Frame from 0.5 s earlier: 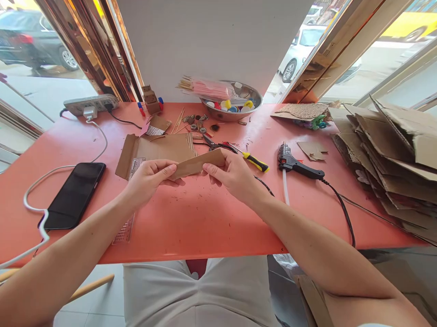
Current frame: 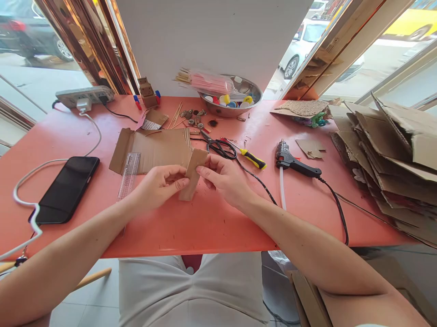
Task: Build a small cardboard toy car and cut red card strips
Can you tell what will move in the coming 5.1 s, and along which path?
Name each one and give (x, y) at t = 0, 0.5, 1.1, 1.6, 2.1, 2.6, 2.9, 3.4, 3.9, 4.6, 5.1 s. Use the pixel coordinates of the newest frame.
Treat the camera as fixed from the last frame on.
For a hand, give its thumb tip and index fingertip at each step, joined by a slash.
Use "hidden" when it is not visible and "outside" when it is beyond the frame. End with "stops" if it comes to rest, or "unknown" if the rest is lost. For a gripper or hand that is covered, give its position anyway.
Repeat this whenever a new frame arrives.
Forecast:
cardboard strip with red backing: (193, 175) (178, 179) (181, 184) (182, 184) (184, 184) (181, 185) (179, 185) (182, 185) (176, 185) (176, 185) (181, 183)
black marker pen: hidden hidden (232, 199) (200, 182) (216, 180) (219, 178) (218, 179) (219, 177) (210, 188) (206, 190) (220, 177)
left hand: (195, 182)/(194, 184) (182, 174)/(180, 177) (173, 195)/(182, 182) (173, 192)/(179, 186) (173, 193)/(178, 186) (170, 191)/(176, 186) (171, 191)/(175, 185) (172, 191)/(178, 184) (170, 191)/(177, 181) (170, 190)/(178, 184) (170, 192)/(178, 179)
right hand: (191, 169)/(197, 170) (202, 162)/(208, 166) (214, 168)/(215, 169) (210, 165)/(199, 174) (200, 177)/(206, 180) (184, 173)/(202, 187) (182, 176)/(200, 188) (192, 170)/(200, 184) (189, 190)/(193, 189) (186, 192)/(191, 191) (195, 170)/(202, 174)

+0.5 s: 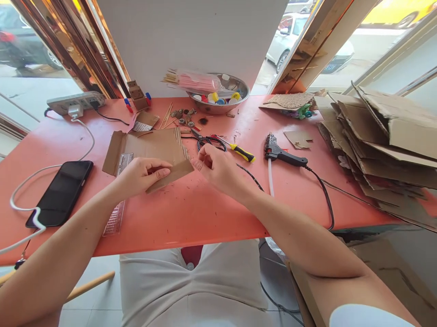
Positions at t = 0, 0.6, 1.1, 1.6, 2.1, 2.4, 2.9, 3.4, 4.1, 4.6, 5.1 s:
cardboard strip with red backing: (170, 176) (175, 182) (175, 181) (177, 181) (174, 183) (173, 183) (175, 182) (170, 183) (169, 183) (175, 180) (172, 181)
black marker pen: hidden (217, 191) (184, 176) (198, 173) (202, 171) (202, 173) (202, 170) (197, 183) (193, 184) (203, 171) (194, 184)
left hand: (174, 171)/(173, 175) (167, 193)/(176, 179) (167, 190)/(172, 184) (166, 191)/(172, 183) (164, 188)/(170, 183) (164, 189)/(169, 183) (166, 189)/(172, 181) (163, 189)/(171, 179) (164, 188)/(172, 182) (163, 190)/(172, 177) (164, 190)/(174, 178)
right hand: (192, 159)/(199, 162) (203, 163)/(204, 165) (198, 160)/(188, 169) (189, 172)/(195, 174) (173, 169)/(194, 182) (171, 172)/(192, 184) (181, 166)/(191, 180) (180, 186)/(185, 185) (178, 188)/(183, 187) (185, 166)/(192, 170) (178, 188)/(182, 187)

